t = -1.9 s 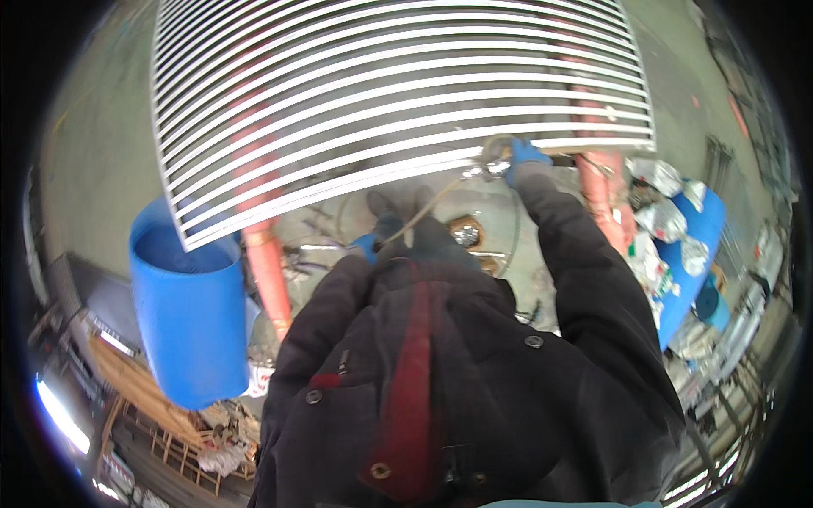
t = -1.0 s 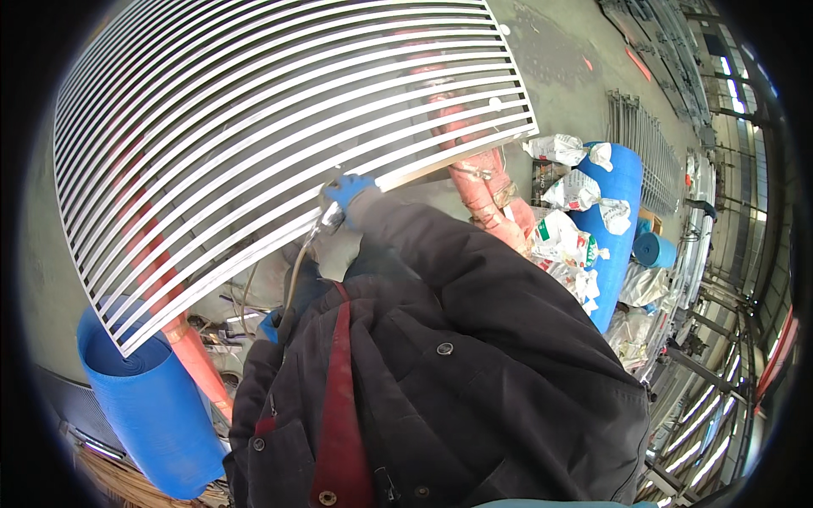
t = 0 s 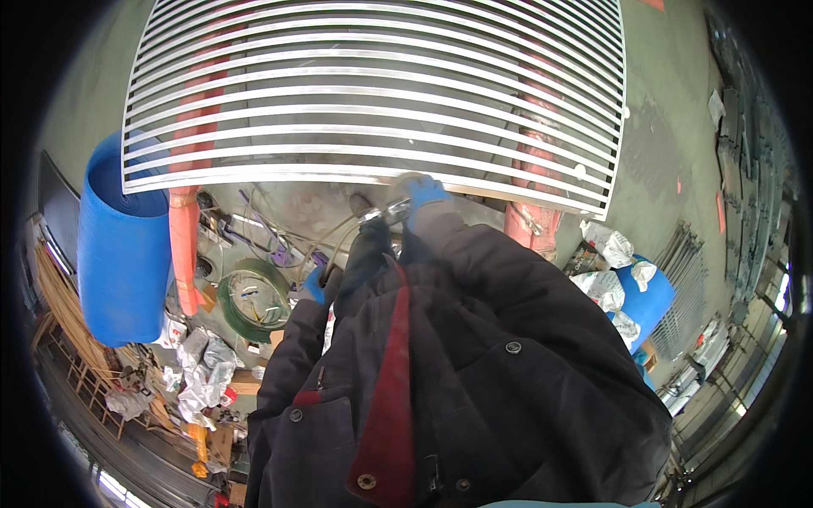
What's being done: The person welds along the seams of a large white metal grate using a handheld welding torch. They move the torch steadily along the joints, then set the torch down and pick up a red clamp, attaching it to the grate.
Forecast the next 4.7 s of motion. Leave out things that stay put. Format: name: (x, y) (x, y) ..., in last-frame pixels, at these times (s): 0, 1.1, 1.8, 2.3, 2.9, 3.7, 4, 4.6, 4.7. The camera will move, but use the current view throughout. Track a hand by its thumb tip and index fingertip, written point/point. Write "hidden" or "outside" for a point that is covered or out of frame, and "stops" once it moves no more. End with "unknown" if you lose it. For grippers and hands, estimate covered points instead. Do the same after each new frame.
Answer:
pneumatic disc sander: (400, 203) (346, 202) (345, 204) (325, 204) (318, 205) (316, 205) (312, 204) (346, 205) (328, 206)
thin tan air hose: (340, 244) (256, 224) stops
left hand: (338, 271)/(336, 270) (358, 246)/(343, 215) (368, 253)/(349, 221) (352, 241)/(331, 212) (346, 242)/(321, 213) (342, 245)/(318, 220) (339, 242)/(316, 214) (368, 250)/(349, 219) (355, 246)/(333, 217)
right hand: (411, 213)/(407, 185) (351, 207)/(348, 191) (355, 212)/(350, 196) (336, 211)/(333, 192) (327, 211)/(323, 191) (324, 212)/(321, 192) (321, 213)/(319, 193) (354, 211)/(350, 193) (338, 212)/(334, 194)

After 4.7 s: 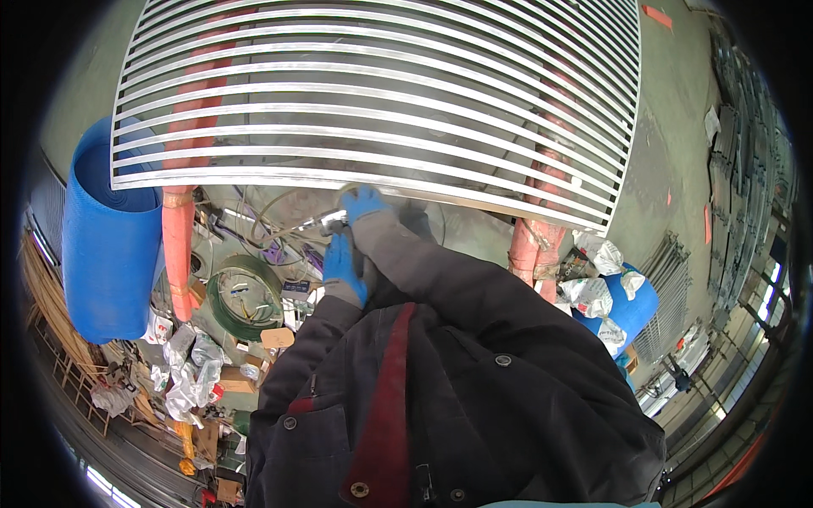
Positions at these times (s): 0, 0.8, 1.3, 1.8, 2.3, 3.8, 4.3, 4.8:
pneumatic disc sander: (342, 215) (392, 215) (371, 217) (400, 216) (403, 215) (369, 215) (388, 216) (414, 215)
left hand: (370, 259)/(347, 228) (409, 266)/(392, 230) (396, 265)/(375, 230) (417, 268)/(400, 231) (417, 268)/(401, 231) (396, 264)/(377, 229) (409, 271)/(393, 236) (435, 272)/(416, 239)
right hand: (351, 222)/(348, 203) (397, 224)/(397, 204) (381, 221)/(378, 203) (408, 224)/(408, 207) (409, 221)/(408, 206) (378, 220)/(376, 205) (395, 228)/(394, 208) (419, 228)/(417, 207)

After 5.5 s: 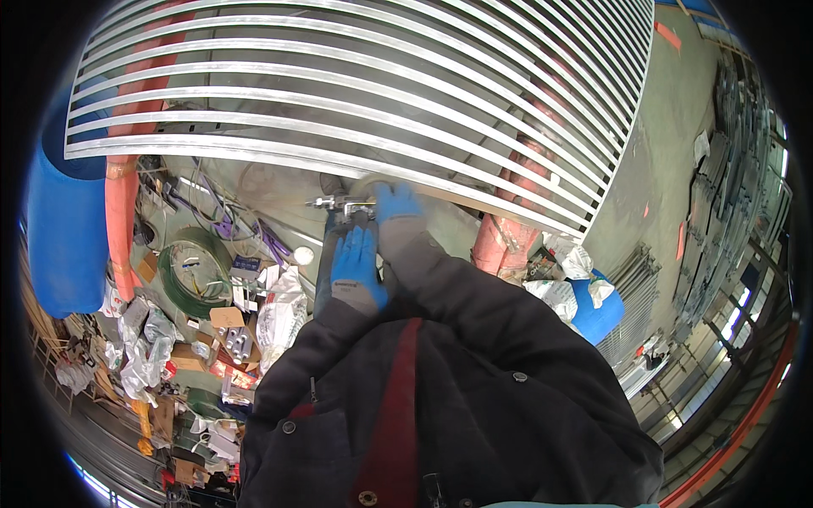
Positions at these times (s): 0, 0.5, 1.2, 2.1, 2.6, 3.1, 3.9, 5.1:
pneumatic disc sander: (366, 202) (366, 204) (370, 205) (413, 209) (398, 206) (416, 209) (396, 204) (337, 201)
left hand: (386, 269)/(369, 229) (386, 271)/(373, 229) (394, 270)/(375, 229) (418, 272)/(411, 232) (409, 270)/(397, 230) (424, 270)/(417, 230) (409, 265)/(395, 226) (363, 257)/(344, 219)
right hand: (376, 214)/(376, 192) (379, 217)/(383, 197) (385, 214)/(385, 196) (414, 219)/(425, 201) (405, 217)/(409, 198) (418, 224)/(426, 203) (400, 217)/(406, 197) (349, 212)/(348, 186)

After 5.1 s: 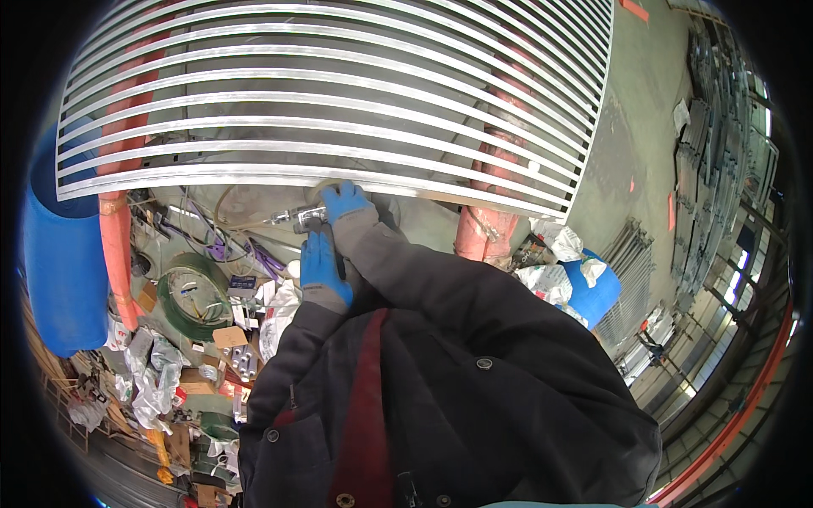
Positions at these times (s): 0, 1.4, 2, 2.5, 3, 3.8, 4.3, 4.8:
pneumatic disc sander: (318, 212) (390, 213) (401, 210) (423, 212) (423, 214) (457, 217) (424, 212) (402, 211)
left hand: (347, 262)/(325, 228) (408, 262)/(396, 226) (416, 263)/(404, 229) (432, 265)/(423, 231) (432, 265)/(424, 232) (458, 268)/(455, 236) (436, 265)/(427, 232) (416, 265)/(406, 229)
right hand: (330, 221)/(326, 197) (396, 215)/(396, 201) (403, 219)/(406, 201) (427, 219)/(430, 205) (426, 222)/(431, 205) (456, 229)/(464, 210) (426, 223)/(430, 206) (407, 221)/(409, 201)

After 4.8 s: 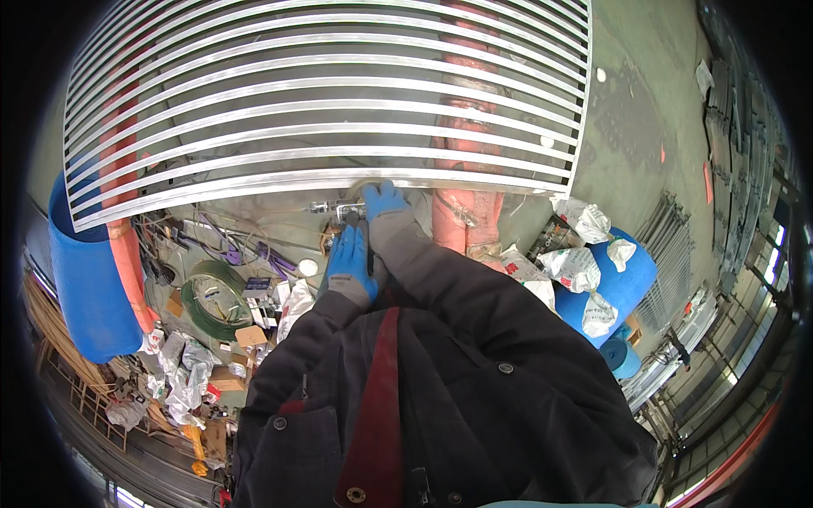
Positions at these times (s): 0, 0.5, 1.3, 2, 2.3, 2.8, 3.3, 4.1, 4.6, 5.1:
pneumatic disc sander: (356, 204) (358, 206) (409, 201) (383, 202) (426, 199) (386, 203) (388, 203) (426, 200) (452, 198) (415, 226)
left hand: (375, 260)/(359, 223) (377, 260)/(360, 225) (420, 258)/(411, 222) (398, 257)/(386, 223) (432, 257)/(426, 222) (404, 258)/(389, 221) (404, 261)/(389, 221) (433, 257)/(426, 223) (448, 251)/(450, 218) (368, 273)/(362, 251)
right hand: (366, 214)/(365, 192) (366, 211)/(368, 194) (410, 215)/(416, 194) (390, 212)/(393, 192) (427, 212)/(434, 192) (391, 213)/(397, 194) (397, 214)/(400, 193) (431, 211)/(436, 192) (450, 208)/(458, 190) (413, 239)/(426, 211)

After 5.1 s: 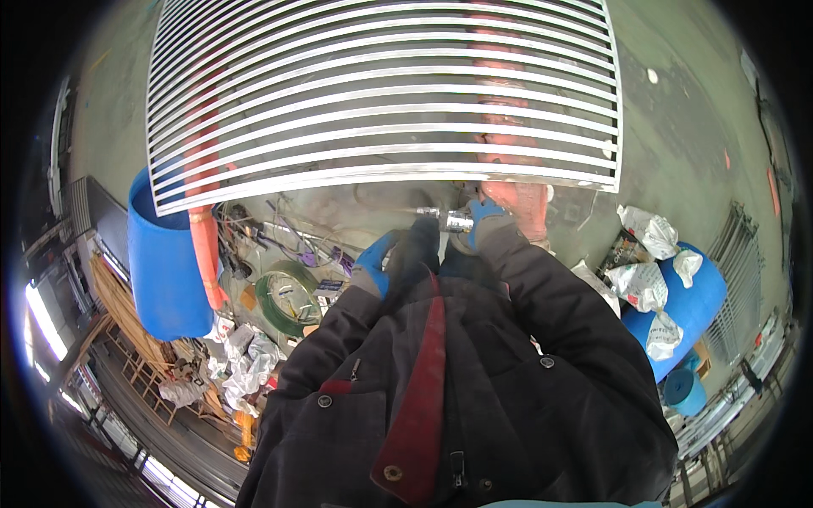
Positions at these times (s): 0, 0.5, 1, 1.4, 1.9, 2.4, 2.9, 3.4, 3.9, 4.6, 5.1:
pneumatic disc sander: (462, 222) (490, 255) (476, 278) (517, 317) (531, 326) (542, 332) (572, 344) (561, 345) (560, 350) (583, 303) (576, 296)
thin tan air hose: (391, 210) (435, 239) (415, 253) (473, 286) (481, 293) (493, 301) (526, 334) (514, 325) (516, 319) (543, 316) (533, 321)
left hand: (408, 256)/(405, 237) (419, 255)/(416, 226) (404, 254)/(407, 244) (459, 284)/(468, 273) (470, 291)/(475, 277) (483, 300)/(487, 285) (515, 338)/(517, 324) (503, 325)/(505, 314) (503, 318)/(508, 305) (526, 320)/(526, 311) (518, 329)/(518, 316)
right hand: (460, 235)/(473, 209) (483, 266)/(494, 245) (477, 288)/(493, 259) (508, 322)/(524, 304) (523, 335)/(540, 317) (538, 340)/(553, 320) (566, 351)/(576, 332) (553, 355)/(564, 338) (553, 362)/(565, 342) (582, 316)/(587, 293) (577, 313)/(576, 286)

